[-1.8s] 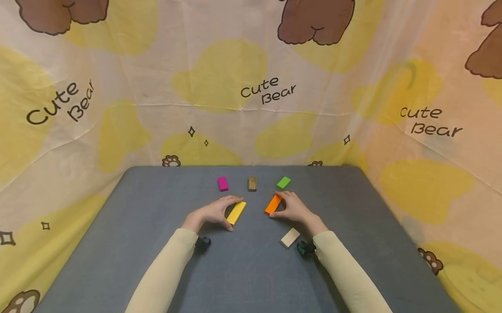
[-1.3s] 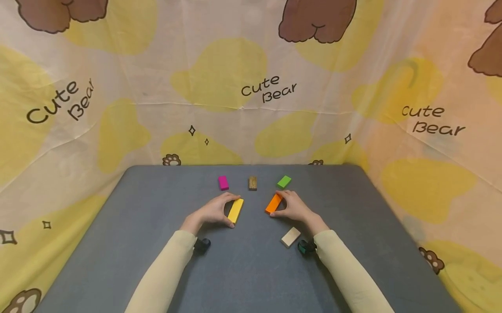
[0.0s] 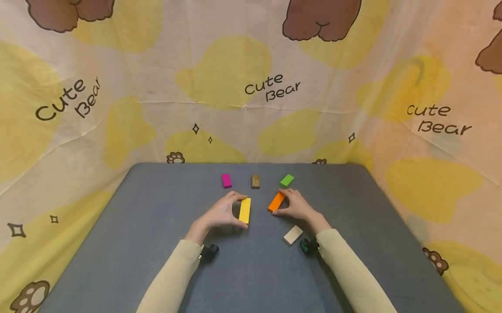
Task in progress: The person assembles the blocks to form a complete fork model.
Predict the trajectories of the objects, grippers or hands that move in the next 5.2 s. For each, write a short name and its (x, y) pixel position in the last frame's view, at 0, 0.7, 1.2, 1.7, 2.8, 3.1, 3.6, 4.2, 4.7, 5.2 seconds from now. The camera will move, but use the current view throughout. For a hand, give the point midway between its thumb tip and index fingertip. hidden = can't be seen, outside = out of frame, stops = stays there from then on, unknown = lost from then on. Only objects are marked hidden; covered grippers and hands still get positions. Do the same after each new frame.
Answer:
long yellow block: (245, 210) (254, 214) (257, 218) (259, 224) (261, 229) stops
left hand: (245, 213) (254, 216) (257, 220) (259, 225) (261, 231) (260, 231) unknown

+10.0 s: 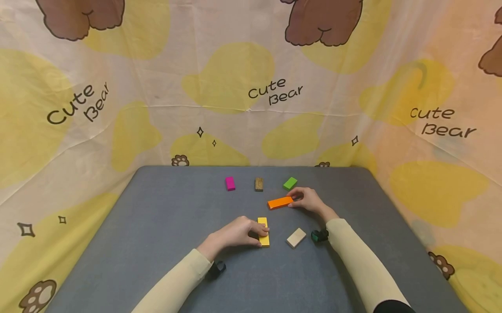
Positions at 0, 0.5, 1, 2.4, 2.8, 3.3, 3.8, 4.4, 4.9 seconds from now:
long orange block: (280, 203) (281, 202) (282, 201) (271, 201) (268, 203) (265, 206) (262, 209) stops
right hand: (285, 201) (287, 202) (287, 201) (278, 203) (275, 204) (271, 207) (269, 210) stops

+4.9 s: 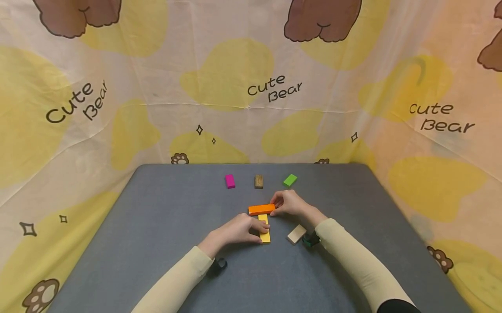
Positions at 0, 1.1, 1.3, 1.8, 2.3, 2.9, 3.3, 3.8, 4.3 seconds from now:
right hand: (268, 210) (268, 212) (269, 213) (268, 212) (268, 213) (268, 212) (268, 212) (276, 212) (285, 218)

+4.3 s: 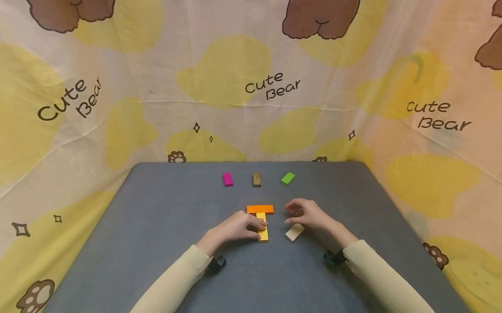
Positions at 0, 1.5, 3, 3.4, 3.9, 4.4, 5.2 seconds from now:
short beige block: (295, 232) (295, 231) (294, 231) (293, 231) (292, 232) (284, 236) (274, 244)
right hand: (283, 216) (293, 234) (291, 234) (292, 234) (289, 235) (282, 238) (272, 246)

